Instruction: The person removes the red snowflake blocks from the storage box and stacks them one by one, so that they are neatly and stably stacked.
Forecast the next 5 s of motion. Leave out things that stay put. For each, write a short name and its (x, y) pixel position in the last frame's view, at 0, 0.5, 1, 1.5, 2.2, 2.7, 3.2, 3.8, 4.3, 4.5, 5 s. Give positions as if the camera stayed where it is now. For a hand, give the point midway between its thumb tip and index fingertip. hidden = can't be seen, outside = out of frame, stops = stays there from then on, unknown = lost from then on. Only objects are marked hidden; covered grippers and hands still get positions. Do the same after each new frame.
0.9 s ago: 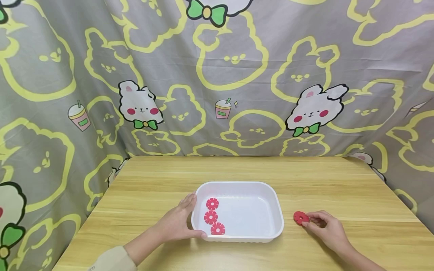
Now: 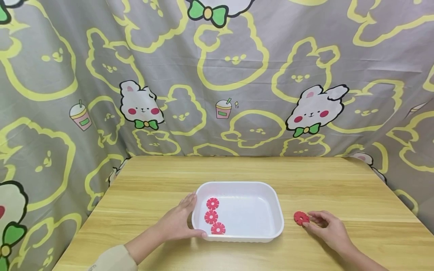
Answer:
red snowflake block: (218, 230) (218, 230) (218, 230) (218, 230) (218, 230) (218, 230) (218, 229) (220, 227) (225, 219) (228, 215) (233, 207)
right hand: (308, 221) (305, 207) (281, 197) (254, 200) (225, 216) (220, 229) (221, 230) (222, 229) (229, 220) (232, 216) (237, 209)

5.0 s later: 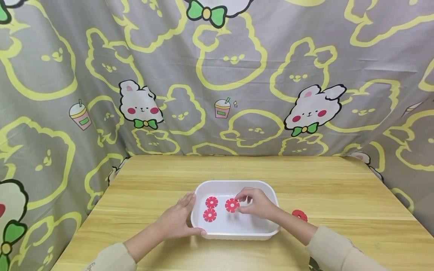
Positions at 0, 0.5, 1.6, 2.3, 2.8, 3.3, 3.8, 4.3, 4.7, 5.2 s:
red snowflake block: (232, 205) (245, 199) (277, 198) (294, 209) (299, 214) stops
right hand: (236, 208) (249, 203) (282, 202) (301, 213) (306, 219) (306, 219) (305, 220) (307, 210) (291, 195) (263, 191)

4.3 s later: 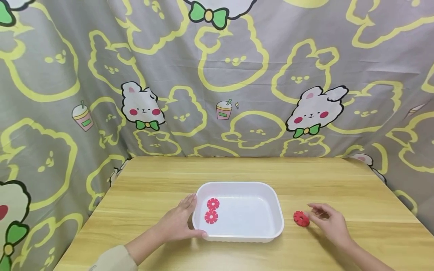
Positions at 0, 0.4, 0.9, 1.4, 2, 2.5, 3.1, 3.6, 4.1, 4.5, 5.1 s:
red snowflake block: (211, 217) (211, 217) (211, 217) (211, 217) (211, 217) (211, 217) (211, 217) (211, 217) (216, 217) (222, 217) (233, 210)
right hand: (309, 212) (293, 197) (265, 192) (240, 193) (217, 202) (213, 214) (214, 217) (214, 218) (219, 218) (225, 218) (236, 212)

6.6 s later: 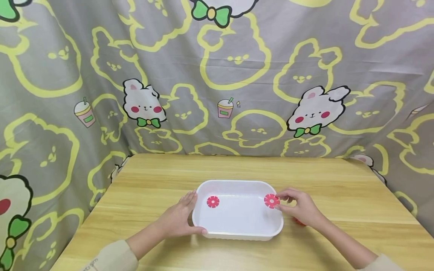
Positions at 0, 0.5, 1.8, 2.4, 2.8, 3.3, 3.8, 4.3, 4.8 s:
red snowflake block: (272, 201) (291, 204) (300, 216) stops
right hand: (277, 204) (298, 208) (307, 221) (307, 221) (311, 208) (292, 190) (267, 185) (245, 183) (226, 186)

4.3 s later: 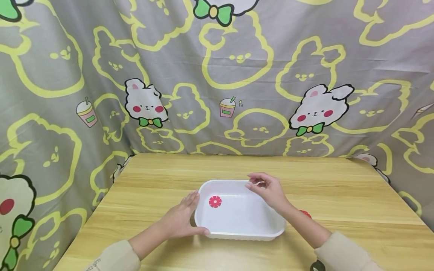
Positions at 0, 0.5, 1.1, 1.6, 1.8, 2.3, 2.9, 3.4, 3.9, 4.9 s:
red snowflake block: (215, 202) (215, 202) (215, 202) (215, 202) (216, 201) (215, 201) (218, 203) (222, 202) (224, 203) (249, 200)
right hand: (248, 183) (229, 186) (219, 192) (216, 201) (216, 202) (218, 204) (220, 206) (225, 204) (229, 206) (253, 204)

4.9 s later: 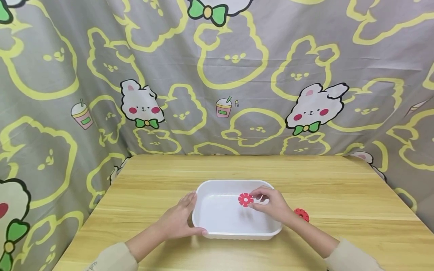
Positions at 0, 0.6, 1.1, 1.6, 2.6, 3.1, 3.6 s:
red snowflake block: (245, 199) (262, 198) (279, 200) (294, 207) (301, 214) (300, 215) hidden
right hand: (250, 203) (267, 202) (285, 205) (300, 211) (308, 219) (307, 219) unknown

